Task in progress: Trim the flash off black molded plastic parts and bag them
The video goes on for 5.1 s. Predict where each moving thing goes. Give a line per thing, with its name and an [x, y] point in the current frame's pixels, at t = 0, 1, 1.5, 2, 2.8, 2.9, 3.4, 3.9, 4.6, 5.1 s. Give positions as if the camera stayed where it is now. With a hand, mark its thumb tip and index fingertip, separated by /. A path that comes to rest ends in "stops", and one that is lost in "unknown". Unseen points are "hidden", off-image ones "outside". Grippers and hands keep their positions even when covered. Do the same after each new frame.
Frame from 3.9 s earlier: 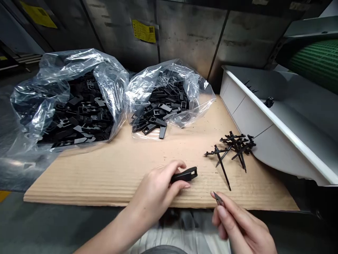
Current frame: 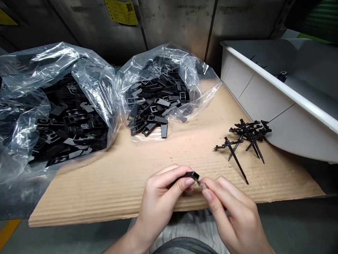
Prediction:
white-handled utility knife: [203, 187] [209, 189] [204, 192] [213, 189] [200, 190] [199, 190] [217, 219] [211, 184] [203, 185] [217, 191]
flat black plastic lever: [186, 177] [189, 186] [189, 185] [185, 183] [189, 182] [189, 182] [191, 180] [188, 183] stops
left hand: [193, 179]/[199, 183] [194, 186]/[194, 203] [196, 186]/[197, 201] [192, 184]/[195, 180] [186, 186]/[201, 181] [186, 185]/[200, 181] [187, 185]/[199, 176] [186, 186]/[196, 185] [188, 186]/[200, 182] [189, 188]/[199, 186]
right hand: [207, 194]/[197, 187] [211, 193]/[201, 186] [209, 194]/[199, 193] [219, 193]/[208, 199] [205, 192]/[205, 210] [205, 193]/[204, 211] [198, 186]/[195, 207] [209, 183]/[204, 194] [205, 190]/[199, 201] [212, 199]/[202, 192]

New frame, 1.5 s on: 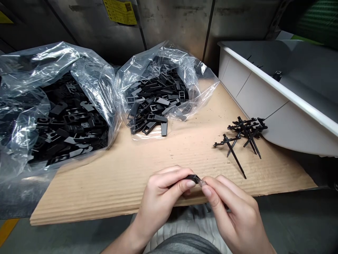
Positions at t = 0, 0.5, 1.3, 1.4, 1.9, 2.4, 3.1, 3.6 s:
white-handled utility knife: [204, 186] [213, 183] [200, 184] [200, 184] [217, 210] [211, 178] [203, 179] [217, 184]
left hand: [196, 180]/[198, 194] [193, 179]/[195, 175] [187, 180]/[201, 175] [186, 180]/[201, 175] [188, 180]/[199, 170] [187, 180]/[197, 179] [189, 181]/[200, 176] [190, 182]/[199, 180]
right hand: [209, 188]/[199, 187] [218, 186]/[208, 192] [205, 185]/[206, 202] [205, 187]/[204, 203] [198, 180]/[196, 200] [209, 177]/[204, 188] [205, 184]/[199, 194] [211, 192]/[202, 185]

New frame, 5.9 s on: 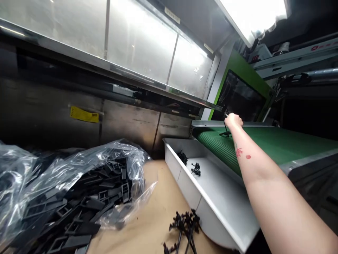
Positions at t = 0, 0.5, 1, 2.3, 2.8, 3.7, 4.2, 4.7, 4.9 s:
white-handled utility knife: [226, 116] [220, 113] outside [223, 252] outside outside outside outside outside
black plastic runner sprue: [227, 131] [220, 125] outside [194, 223] [194, 245] stops
right hand: [223, 118]/[227, 117] [217, 117]/[219, 116] outside outside/[207, 233] outside outside unknown

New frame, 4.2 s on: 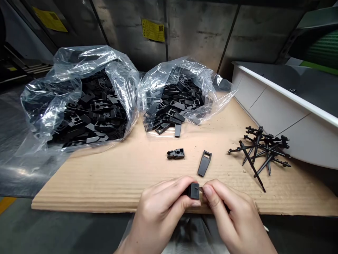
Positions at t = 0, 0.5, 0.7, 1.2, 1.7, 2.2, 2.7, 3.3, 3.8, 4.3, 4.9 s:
white-handled utility knife: [203, 189] [203, 188] [204, 189] [214, 184] [216, 183] [221, 199] [220, 202] [218, 202] [219, 203] [223, 204] [224, 206]
chunky black plastic latch: [193, 190] [194, 189] [193, 190] [193, 188] [185, 184] [192, 193] [193, 192] [194, 196] [198, 203] [207, 206] [207, 203]
left hand: [191, 193]/[202, 187] [193, 193]/[202, 188] [192, 192]/[203, 188] [191, 190]/[198, 183] [189, 195]/[192, 176] [191, 200]/[200, 185] [191, 199]/[204, 186] [200, 208]/[201, 195] [208, 222]/[212, 190] [198, 210]/[215, 198] [199, 209]/[213, 197]
right hand: [207, 191]/[207, 208] [207, 189]/[212, 212] [205, 188]/[215, 213] [210, 184]/[211, 204] [216, 187]/[204, 191] [202, 200]/[196, 182] [202, 204]/[194, 188] [204, 203]/[194, 194] [205, 201]/[197, 185] [208, 207]/[201, 196] [207, 208]/[201, 196]

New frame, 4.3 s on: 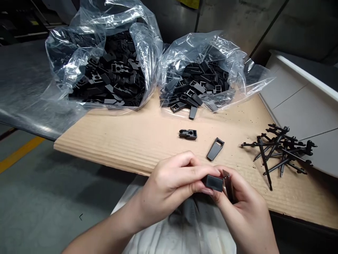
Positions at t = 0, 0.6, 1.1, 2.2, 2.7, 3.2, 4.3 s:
white-handled utility knife: [228, 186] [228, 188] [232, 188] [232, 192] [247, 206] hidden hidden
chunky black plastic latch: [213, 183] [213, 181] [211, 182] [216, 177] [205, 170] [215, 173] [214, 178]
left hand: [206, 183]/[227, 177] [207, 183]/[224, 176] [219, 199]/[223, 177] [216, 194]/[230, 180] [227, 197]/[208, 169] [211, 174]/[218, 172] [210, 178]/[219, 187]
right hand: [211, 186]/[207, 175] [209, 187]/[205, 176] [213, 183]/[211, 175] [211, 188]/[205, 183] [230, 187]/[228, 181] unknown

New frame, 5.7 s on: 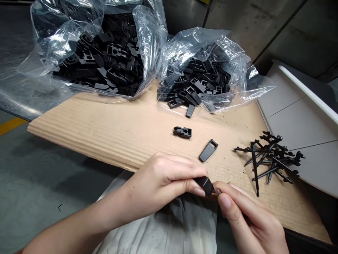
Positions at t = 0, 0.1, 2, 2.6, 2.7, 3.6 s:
white-handled utility knife: [219, 193] [218, 191] hidden [212, 213] [214, 225] [218, 192]
chunky black plastic latch: [205, 186] [206, 186] [204, 178] [204, 186] stops
left hand: [206, 187]/[212, 195] [207, 187]/[214, 194] [201, 177]/[216, 179] [203, 186]/[215, 189] [202, 186]/[214, 188] [207, 190]/[211, 194]

